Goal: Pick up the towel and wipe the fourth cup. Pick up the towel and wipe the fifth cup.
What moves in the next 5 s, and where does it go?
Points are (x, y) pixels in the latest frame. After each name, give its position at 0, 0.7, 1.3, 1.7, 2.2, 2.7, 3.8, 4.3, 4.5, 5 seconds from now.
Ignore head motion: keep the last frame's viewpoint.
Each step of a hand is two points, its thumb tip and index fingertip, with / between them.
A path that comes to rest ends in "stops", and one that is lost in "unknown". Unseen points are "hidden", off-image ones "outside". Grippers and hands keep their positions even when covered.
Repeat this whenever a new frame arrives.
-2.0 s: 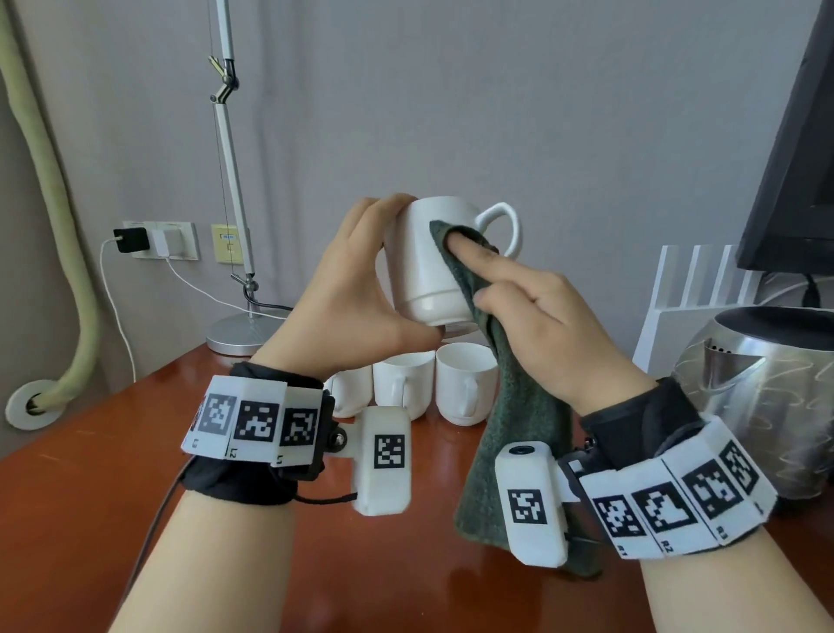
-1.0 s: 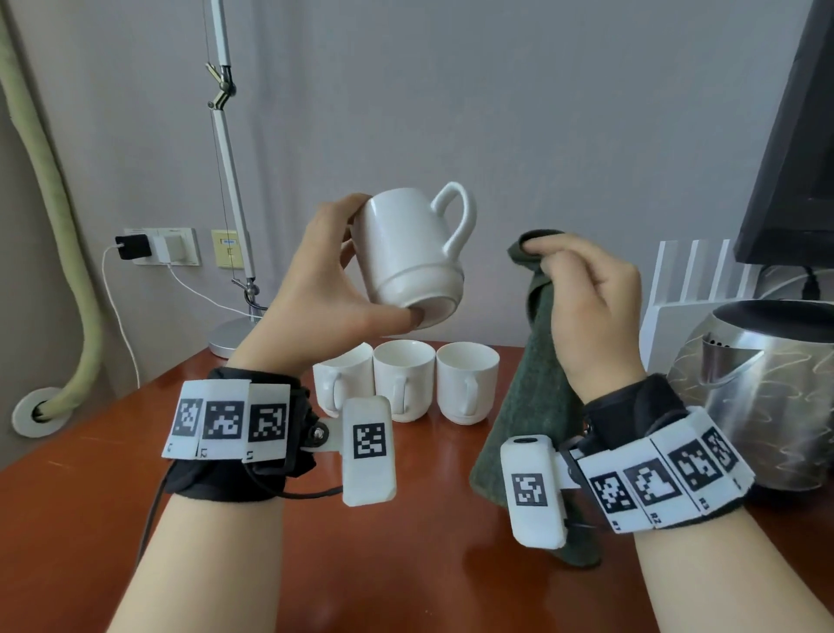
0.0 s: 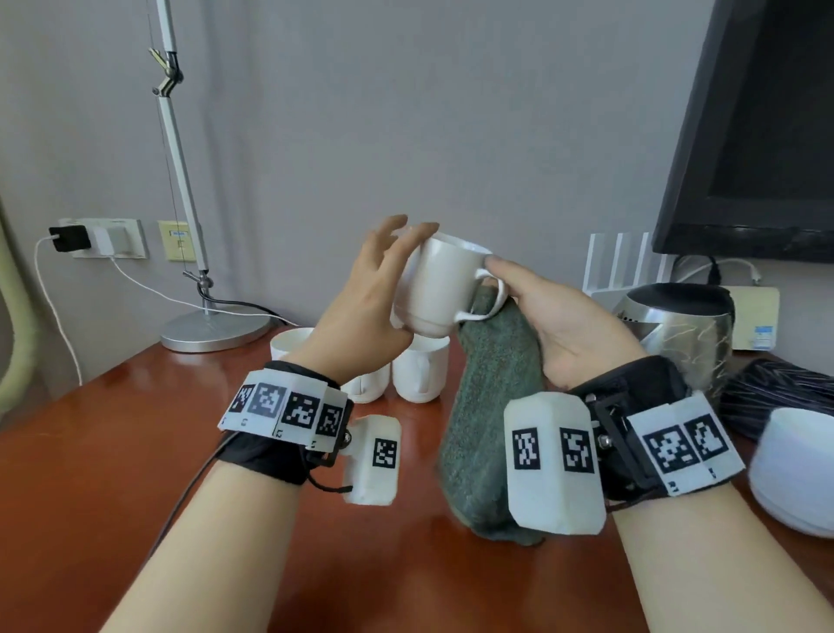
plain white mug: (443, 285) (515, 363) (485, 360) (479, 359) stops
dark green towel: (493, 405) (518, 459) (479, 444) (479, 444) (477, 447) (480, 450) (502, 459) (669, 509) (778, 554) (778, 537)
left hand: (411, 325)/(436, 231) (433, 363)/(417, 347) (425, 364)/(433, 377) (421, 366)/(434, 379) (422, 366)/(432, 379) (421, 367)/(429, 378) (418, 360)/(430, 377) (717, 385)/(668, 373) (748, 387)/(758, 401) outside
right hand: (478, 259)/(462, 294) (521, 351)/(521, 371) (494, 347)/(492, 367) (495, 352)/(491, 368) (491, 357)/(483, 372) (494, 357)/(487, 368) (532, 373)/(530, 363) (679, 339)/(652, 326) (799, 358)/(766, 330) outside

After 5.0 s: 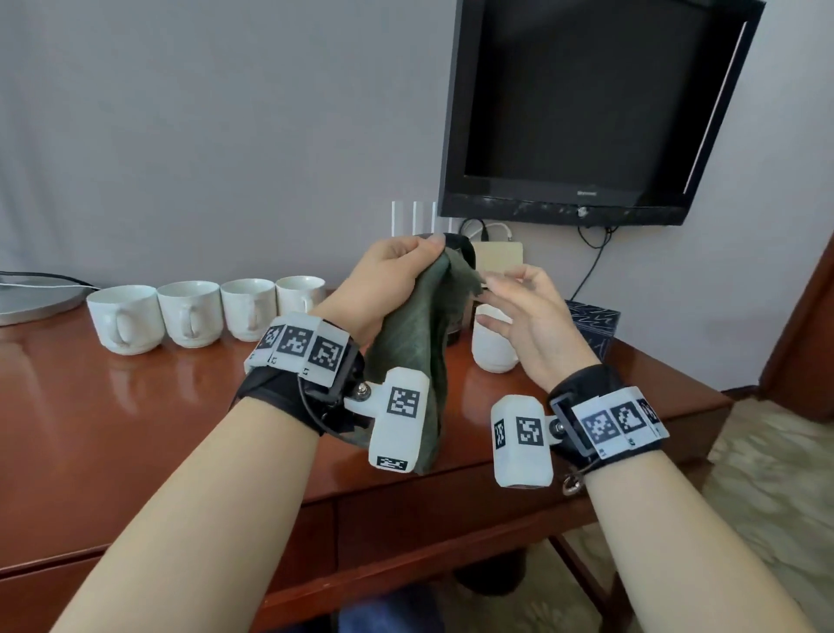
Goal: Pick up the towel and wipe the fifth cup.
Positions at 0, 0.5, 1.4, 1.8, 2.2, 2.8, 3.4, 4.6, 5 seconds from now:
dark green towel: (417, 337) (499, 351) (591, 401) (591, 410) (568, 403) (556, 403) (358, 362) (261, 328) (267, 322)
white mug with blue marks: (494, 339) (500, 339) (512, 339) (518, 343) (480, 336) (464, 336) (261, 234) (171, 182) (173, 190)
left hand: (441, 239)/(451, 270) (529, 250)/(529, 280) (529, 320)/(516, 321) (542, 344)/(525, 313) (469, 340)/(476, 306) (443, 312)/(450, 334) (202, 219)/(215, 244) (95, 184)/(101, 193) (106, 183)/(114, 192)
right hand: (477, 281)/(497, 272) (553, 268)/(526, 271) (588, 334)/(591, 333) (592, 337)/(595, 339) (564, 331)/(566, 335) (542, 326)/(537, 325) (297, 268)/(283, 225) (236, 273)/(194, 239) (237, 254)/(211, 218)

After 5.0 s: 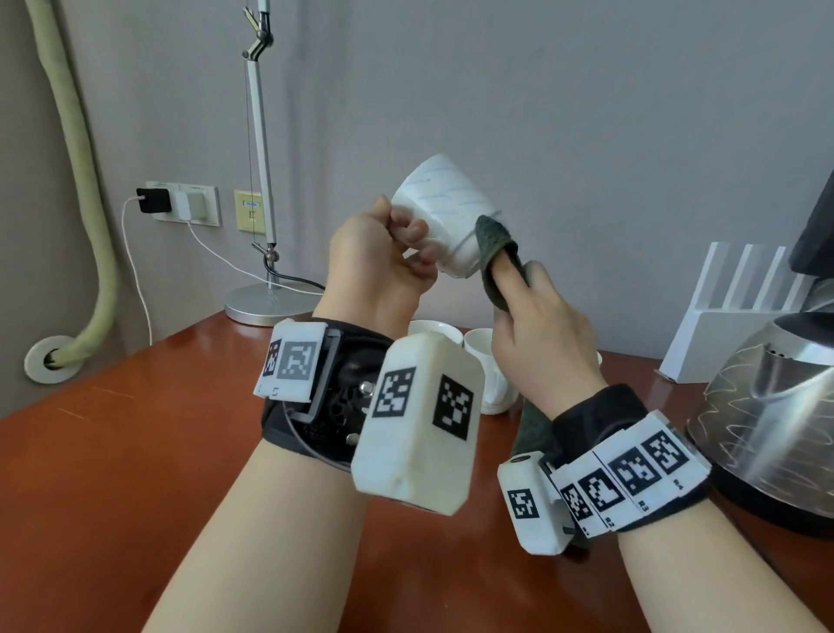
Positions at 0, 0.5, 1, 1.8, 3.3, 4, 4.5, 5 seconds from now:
dark green towel: (532, 420) (530, 421) (533, 423) (555, 393) (570, 399) (566, 405) (557, 335) (553, 374)
white mug with blue marks: (447, 215) (460, 203) (471, 201) (486, 210) (461, 244) (471, 252) (433, 206) (438, 233)
left hand: (386, 206)/(396, 219) (403, 183)/(414, 211) (404, 206)/(414, 219) (420, 231)/(416, 253) (388, 222)/(368, 240) (400, 215)/(383, 232) (379, 233)/(350, 255) (386, 249)/(351, 268)
right hand: (509, 311)/(486, 257) (501, 304)/(484, 240) (510, 316)/(482, 258) (546, 279)/(555, 218) (506, 304)/(547, 339) (483, 295)/(458, 323) (549, 230)/(533, 194) (518, 284)/(497, 308)

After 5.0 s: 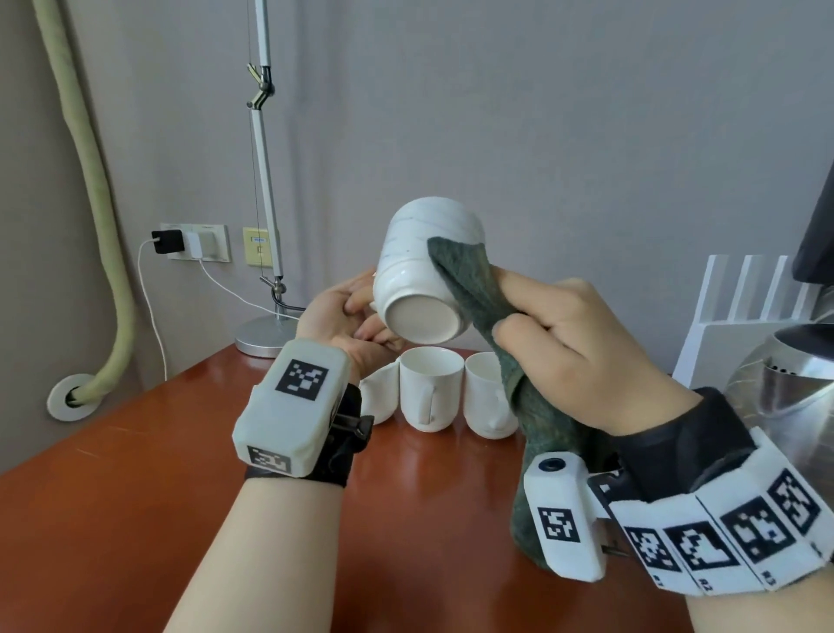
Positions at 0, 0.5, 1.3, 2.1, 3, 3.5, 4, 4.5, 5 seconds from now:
dark green towel: (537, 407) (527, 413) (530, 422) (539, 399) (534, 419) (530, 420) (518, 428) (526, 419) (530, 420)
white mug with blue marks: (429, 268) (425, 261) (413, 263) (456, 265) (472, 255) (479, 274) (474, 285) (470, 288) (479, 285)
left hand: (380, 284)/(346, 307) (381, 294)/(353, 312) (368, 296)/(339, 311) (402, 240)/(403, 271) (423, 207)/(427, 245) (442, 218)/(440, 257) (448, 234)/(443, 271) (437, 236)/(432, 261) (436, 236)/(423, 258)
right hand: (502, 318)/(477, 347) (497, 327)/(507, 346) (504, 345)/(510, 367) (522, 299)/(493, 286) (523, 310)/(489, 279) (515, 315)/(484, 282) (499, 324)/(472, 270) (519, 313)/(502, 252) (522, 313)/(488, 266)

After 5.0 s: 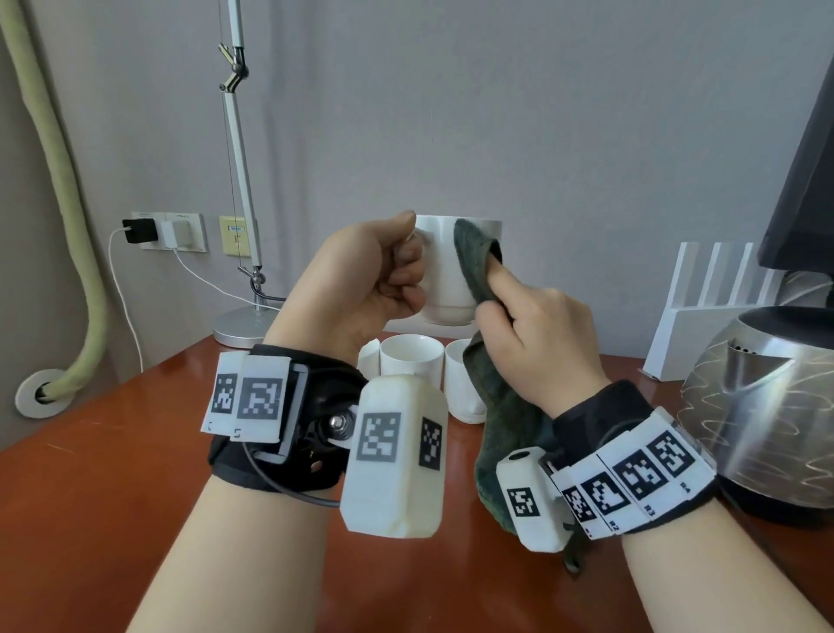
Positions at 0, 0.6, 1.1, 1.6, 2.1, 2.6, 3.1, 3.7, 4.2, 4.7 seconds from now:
dark green towel: (506, 402) (504, 393) (479, 407) (505, 386) (504, 396) (510, 388) (517, 376) (529, 382) (525, 380) (537, 389)
white mug with blue marks: (455, 269) (429, 237) (480, 221) (531, 201) (490, 209) (479, 205) (408, 204) (416, 221) (444, 243) (437, 244)
left hand: (412, 221)/(397, 242) (362, 212)/(347, 234) (399, 201)/(384, 237) (474, 241)/(465, 171) (499, 272)/(436, 177) (500, 260)/(422, 171) (432, 266)/(355, 173) (437, 283)/(377, 174) (463, 301)/(414, 188) (462, 305)/(411, 190)
right hand: (497, 297)/(464, 251) (536, 273)/(517, 248) (459, 267)/(500, 238) (505, 250)/(547, 228) (465, 261)/(509, 233) (488, 252)/(510, 225) (502, 265)/(470, 247) (522, 271)/(468, 249) (514, 265)/(466, 254) (515, 278)/(463, 278)

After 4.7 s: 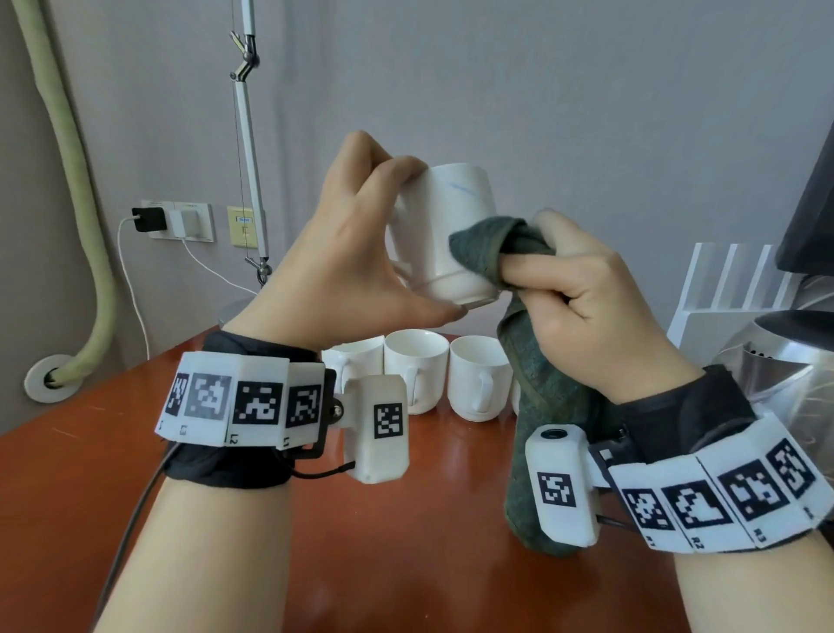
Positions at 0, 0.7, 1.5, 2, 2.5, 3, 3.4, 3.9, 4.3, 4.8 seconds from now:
dark green towel: (545, 388) (569, 376) (535, 336) (527, 377) (535, 370) (538, 369) (537, 377) (522, 377) (535, 371) (548, 333)
white mug with blue marks: (446, 236) (489, 266) (442, 183) (437, 186) (438, 187) (446, 185) (469, 194) (519, 173) (512, 165) (448, 168)
left hand: (469, 299)/(421, 180) (493, 333)/(467, 207) (457, 255)/(379, 148) (450, 260)/(381, 153) (453, 260)/(384, 148) (462, 259)/(388, 147) (479, 269)/(411, 154) (510, 260)/(442, 130) (507, 252)/(424, 139) (458, 246)/(386, 129)
right hand: (525, 273)/(471, 272) (554, 263)/(504, 236) (554, 217)/(526, 210) (520, 271)/(471, 220) (544, 264)/(494, 226) (544, 267)/(518, 258) (528, 210)/(522, 256) (482, 209)/(552, 178) (480, 214)/(576, 143) (556, 195)/(563, 144)

